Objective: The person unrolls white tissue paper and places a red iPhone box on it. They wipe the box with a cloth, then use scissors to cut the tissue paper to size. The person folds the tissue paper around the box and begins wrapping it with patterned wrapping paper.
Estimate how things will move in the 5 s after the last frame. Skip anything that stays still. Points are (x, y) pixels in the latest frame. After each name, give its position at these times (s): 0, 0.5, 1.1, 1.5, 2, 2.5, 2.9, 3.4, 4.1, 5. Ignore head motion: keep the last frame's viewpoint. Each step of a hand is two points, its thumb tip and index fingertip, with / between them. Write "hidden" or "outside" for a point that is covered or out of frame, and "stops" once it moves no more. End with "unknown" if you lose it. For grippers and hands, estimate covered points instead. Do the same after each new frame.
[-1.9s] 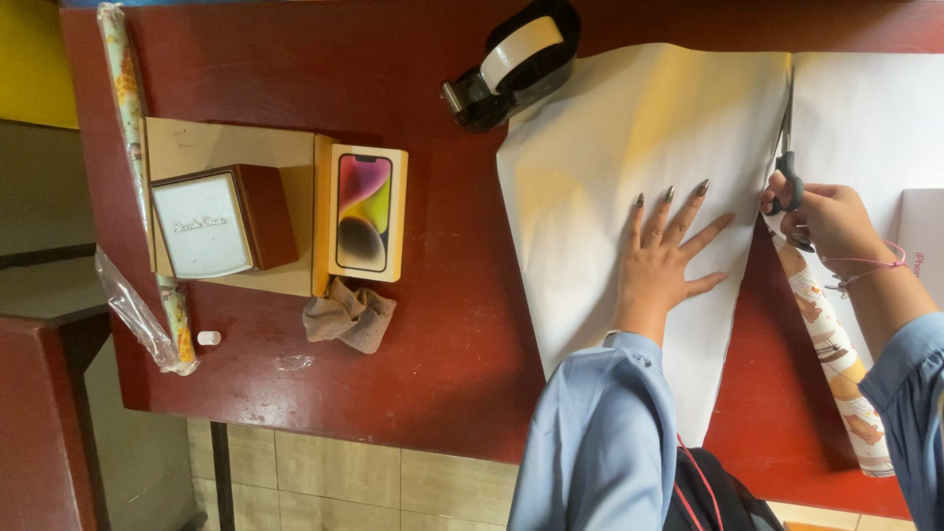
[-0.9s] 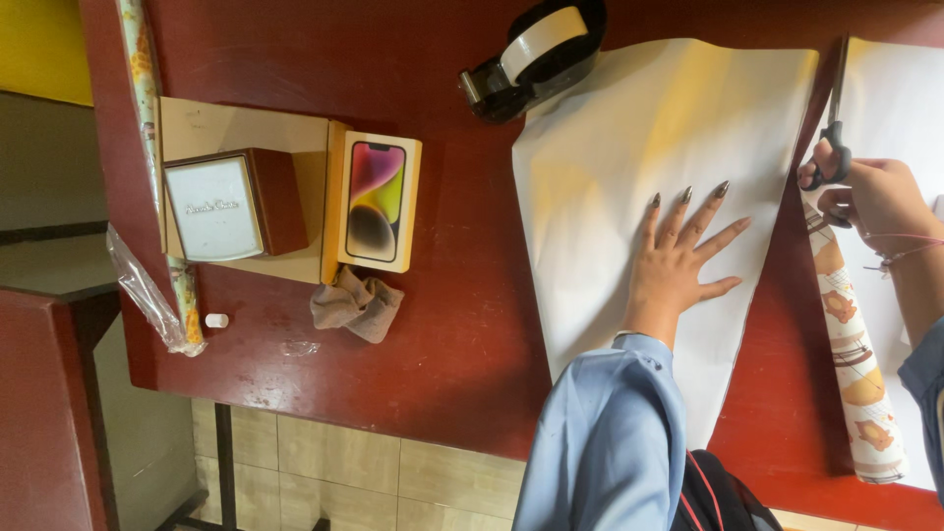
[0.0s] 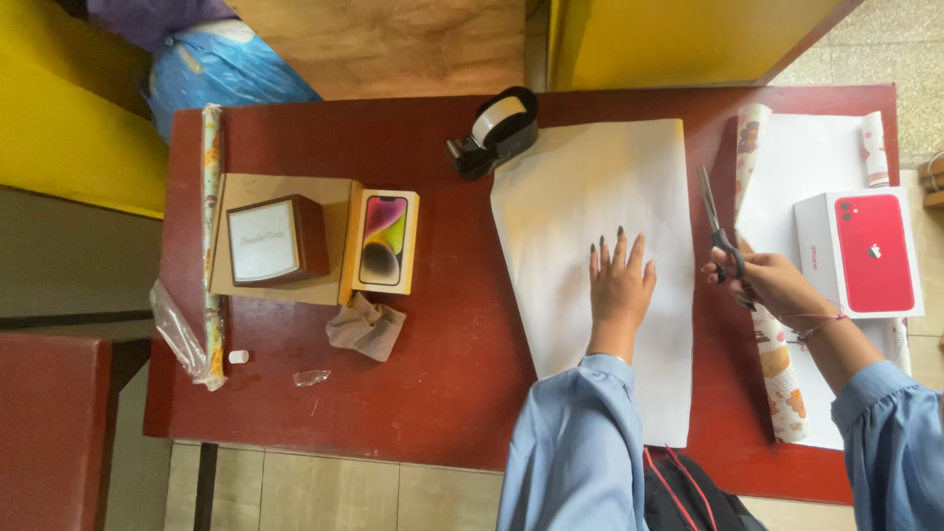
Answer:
black-handled scissors: (718, 236) (674, 292) (516, 300) (398, 272) (394, 235) (370, 237) stops
red iPhone box: (867, 254) (867, 254) (867, 254) (867, 254) (867, 254) (867, 254) (867, 254) (867, 254) (858, 228) (623, 298)
left hand: (656, 264)/(643, 235) (696, 286)/(694, 295) (533, 312)/(506, 302) (417, 275)/(395, 276) (396, 249)/(386, 235) (407, 243)/(403, 220) (532, 288)/(514, 279) (587, 301)/(572, 271) (548, 298)/(518, 282) (536, 314)/(533, 307)
right hand: (724, 254)/(710, 264) (686, 319)/(678, 312) (666, 319)/(671, 300) (590, 298)/(595, 280) (558, 295)/(565, 276) (620, 325)/(650, 308) (697, 341)/(732, 337) (814, 313)/(857, 299) (830, 279)/(912, 259) (655, 356)/(670, 283)

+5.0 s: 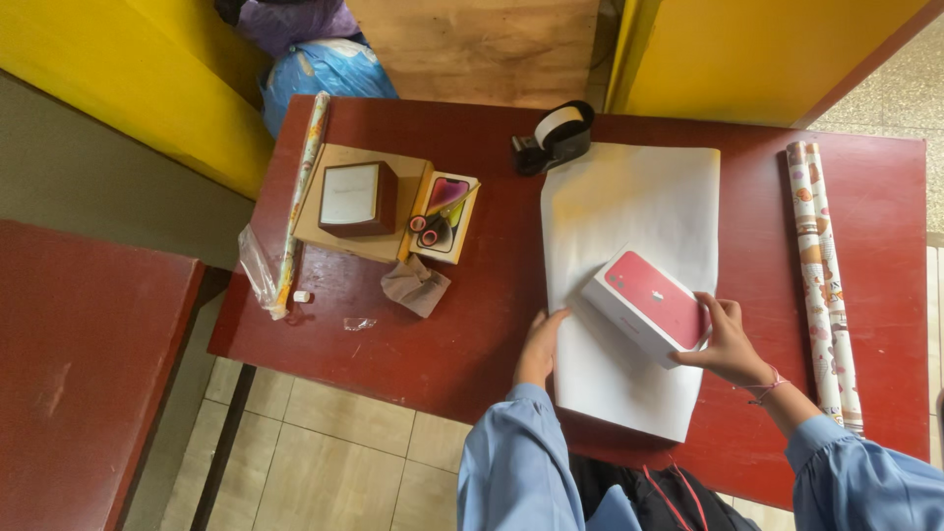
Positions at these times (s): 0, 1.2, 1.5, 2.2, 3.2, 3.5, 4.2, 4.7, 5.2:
red iPhone box: (649, 304) (575, 321) (575, 321) (575, 321) (601, 321) (611, 317) (586, 326) stops
left hand: (568, 308)/(566, 308) (513, 339)/(498, 334) (515, 328)/(503, 323) (524, 327)/(511, 327) (532, 330)/(524, 336) (531, 329)/(521, 344) (532, 332)/(521, 346) (525, 311)/(512, 287) (512, 246)/(508, 210)
right hand: (674, 359)/(693, 296) (678, 323)/(693, 341) (663, 350)/(677, 363) (688, 358)/(701, 356) (599, 360)/(634, 303) (589, 341)/(654, 325) (555, 337)/(632, 325) (566, 325)/(617, 281) (569, 282)/(602, 239)

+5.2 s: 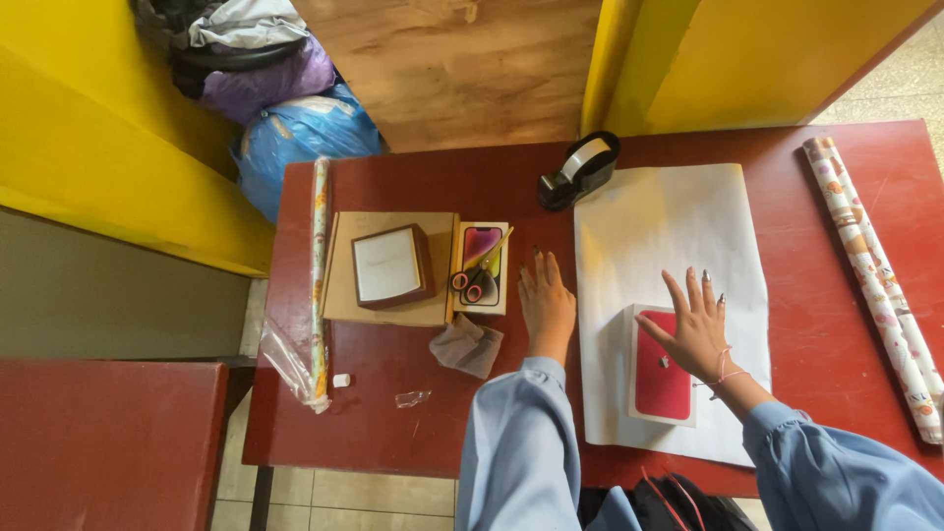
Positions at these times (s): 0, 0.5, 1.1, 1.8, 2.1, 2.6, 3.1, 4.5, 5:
white-backed patterned wrapping paper sheet: (671, 299) (671, 299) (671, 299) (671, 299) (671, 299) (671, 299) (676, 298) (696, 298) (695, 297)
red iPhone box: (661, 364) (661, 364) (661, 364) (661, 364) (661, 364) (661, 364) (661, 357) (678, 352) (678, 347)
black tape dispenser: (578, 171) (578, 171) (579, 165) (533, 163) (517, 162) stops
left hand: (562, 291)/(551, 255) (553, 228)/(535, 194) (563, 198)/(540, 183) (524, 202)/(501, 192) (523, 205)/(491, 200) (588, 330)/(578, 320) (609, 365)/(586, 358) (669, 363)/(671, 334) (646, 328)/(645, 300)
right hand: (640, 325)/(665, 275) (629, 310)/(633, 274) (636, 308)/(639, 272) (635, 305)/(640, 272) (635, 306)/(641, 275) (643, 313)/(643, 293) (621, 384)/(689, 342) (675, 366)/(699, 338) (656, 378)/(699, 349)

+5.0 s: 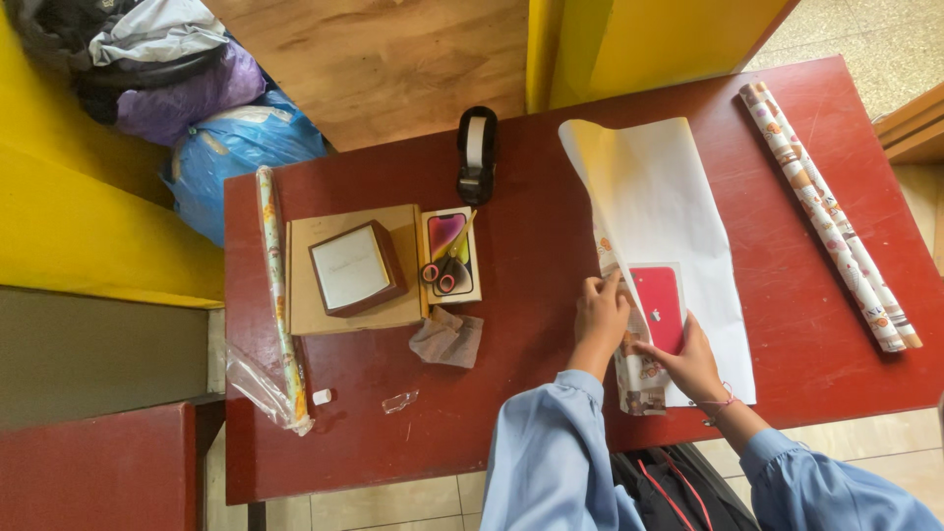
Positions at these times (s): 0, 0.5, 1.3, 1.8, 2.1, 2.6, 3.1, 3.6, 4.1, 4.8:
white-backed patterned wrapping paper sheet: (664, 263) (660, 259) (654, 278) (663, 290) (662, 292) (675, 297) (671, 293) (675, 301) (675, 306) (654, 302)
red iPhone box: (656, 313) (655, 312) (692, 314) (713, 322) (721, 327) (720, 336) (721, 337) (727, 337) (716, 342) (712, 344)
left hand: (623, 300)/(617, 273) (643, 299)/(629, 269) (573, 254)/(587, 230) (525, 262)/(532, 264) (522, 248)/(519, 244) (556, 227)/(546, 195) (536, 226)/(529, 222) (568, 216)/(544, 213) (525, 221)/(517, 211) (657, 365)/(635, 363)
right hand: (640, 346)/(676, 312) (634, 352)/(697, 311) (704, 377)/(719, 295) (735, 378)/(740, 301) (740, 364)/(746, 310) (726, 354)/(758, 309) (723, 374)/(731, 357) (734, 355)/(742, 321) (709, 377)/(730, 317) (722, 352)/(734, 315)

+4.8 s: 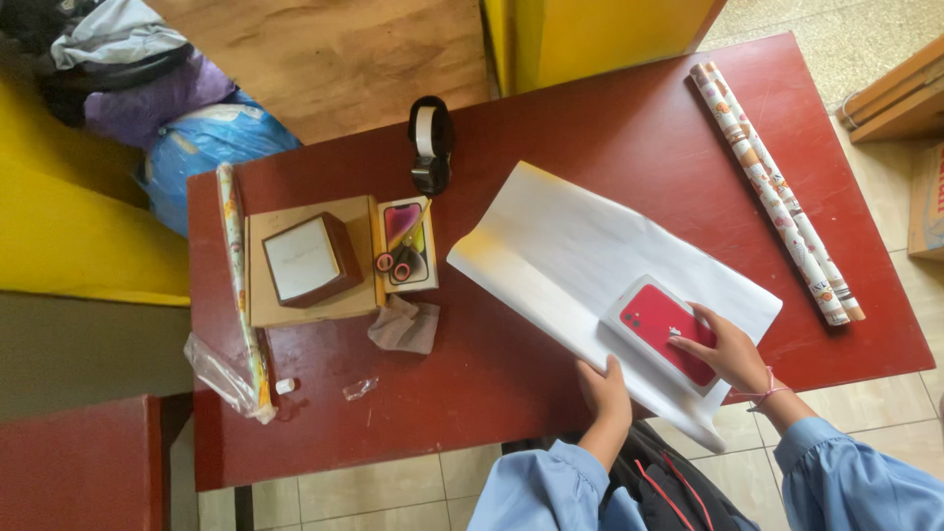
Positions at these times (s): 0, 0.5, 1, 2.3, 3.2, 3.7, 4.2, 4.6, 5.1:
white-backed patterned wrapping paper sheet: (615, 292) (636, 285) (627, 273) (639, 264) (640, 267) (649, 266) (644, 266) (641, 263) (636, 264)
red iPhone box: (667, 333) (684, 334) (682, 326) (688, 308) (715, 277) (717, 278) (720, 285) (717, 283) (720, 276)
left hand: (612, 354)/(594, 352) (641, 332)/(628, 334) (648, 306)/(634, 308) (624, 281)/(631, 280) (559, 271)/(559, 275) (513, 279)/(514, 275) (670, 297)/(673, 298) (658, 300)/(665, 302) (651, 286)/(656, 284)
right hand: (672, 341)/(687, 304) (689, 340)/(706, 298) (678, 385)/(695, 350) (690, 370)/(719, 307) (751, 308)/(735, 262) (741, 308)/(731, 264) (745, 282)/(727, 265) (742, 292)/(724, 266) (737, 317)/(737, 263)

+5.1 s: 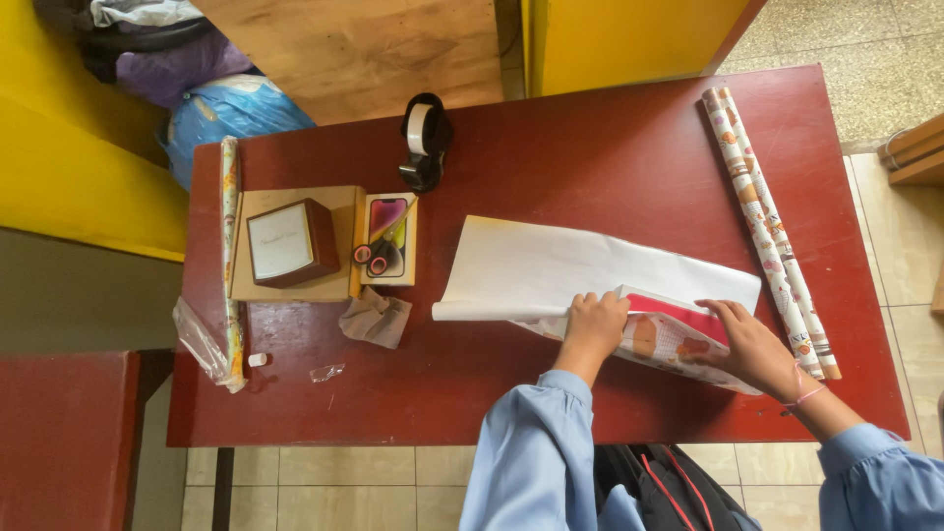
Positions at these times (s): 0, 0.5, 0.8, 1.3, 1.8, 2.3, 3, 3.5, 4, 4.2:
left hand: (613, 315)/(618, 314) (607, 303)/(608, 304) (590, 294)/(579, 294) (464, 284)/(474, 273) (455, 261)/(457, 264) (460, 287)/(463, 286) (462, 282)/(447, 254) (462, 280)/(447, 257) (669, 327)/(681, 300) (679, 318)/(677, 294)
right hand: (689, 358)/(699, 304) (713, 329)/(704, 296) (715, 324)/(707, 301) (706, 335)/(708, 313) (711, 334)/(703, 314) (714, 332)/(705, 313) (712, 334)/(702, 312) (708, 329)/(696, 309) (711, 318)/(724, 302) (733, 325)/(748, 342)

